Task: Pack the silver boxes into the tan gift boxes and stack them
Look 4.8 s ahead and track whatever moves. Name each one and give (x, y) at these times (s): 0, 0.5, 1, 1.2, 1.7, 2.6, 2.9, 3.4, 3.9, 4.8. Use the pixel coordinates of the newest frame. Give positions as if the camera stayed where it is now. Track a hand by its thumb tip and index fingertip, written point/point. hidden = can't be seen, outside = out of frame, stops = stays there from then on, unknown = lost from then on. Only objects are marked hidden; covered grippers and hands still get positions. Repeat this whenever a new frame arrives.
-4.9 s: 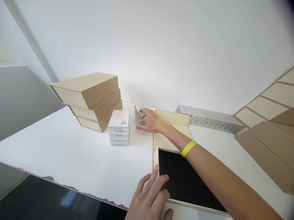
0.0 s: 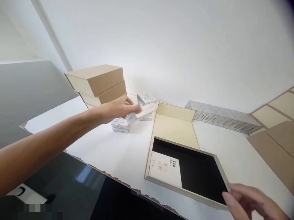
silver box: (144, 111) (215, 179) (201, 172) (193, 169) (161, 162) (162, 168) stops
silver box: (147, 98) (147, 98) (147, 98) (147, 98) (147, 98) (149, 96) (186, 130) (205, 173) (196, 176) (203, 186)
silver box: hidden (149, 106) (149, 106) (149, 106) (149, 106) (149, 106) (149, 106) (149, 106) (149, 105) (160, 108)
left hand: (143, 113)/(135, 111) (190, 167)/(175, 158) (167, 205)/(178, 177) (164, 194)/(170, 169) (144, 158)/(141, 139) (153, 105)/(160, 94) (194, 131)/(197, 140) (198, 143)/(188, 158) (150, 116)/(154, 102) (163, 115)/(159, 104)

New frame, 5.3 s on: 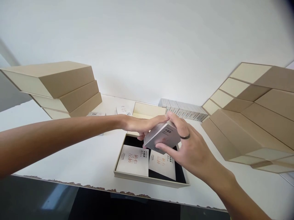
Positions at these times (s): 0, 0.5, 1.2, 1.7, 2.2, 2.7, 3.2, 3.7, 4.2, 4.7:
silver box: (162, 137) (167, 150) (158, 159) (160, 163) (161, 165) stops
left hand: (169, 114)/(160, 145) (177, 144)/(165, 143) (129, 195)/(140, 160) (135, 178)/(149, 158) (143, 201)/(145, 151) outside (140, 219)/(148, 181) outside/(147, 170) (122, 213)/(144, 164) (109, 141)/(102, 150)
right hand: (159, 141)/(166, 113) (168, 159)/(179, 128) (154, 174)/(154, 158) (159, 186)/(163, 174) (159, 185)/(155, 171) (159, 184)/(156, 172) (159, 185)/(154, 171) (159, 184)/(152, 168) stops

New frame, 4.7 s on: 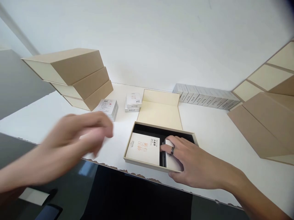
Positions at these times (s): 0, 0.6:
left hand: (117, 125)/(111, 134) (157, 104)/(151, 98)
right hand: (172, 173)/(163, 156) (168, 172)/(170, 162)

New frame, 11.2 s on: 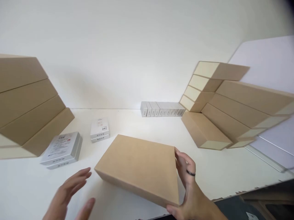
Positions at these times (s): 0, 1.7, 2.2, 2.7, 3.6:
tan gift box: (142, 168) (165, 184) (158, 179) (156, 150) (156, 160)

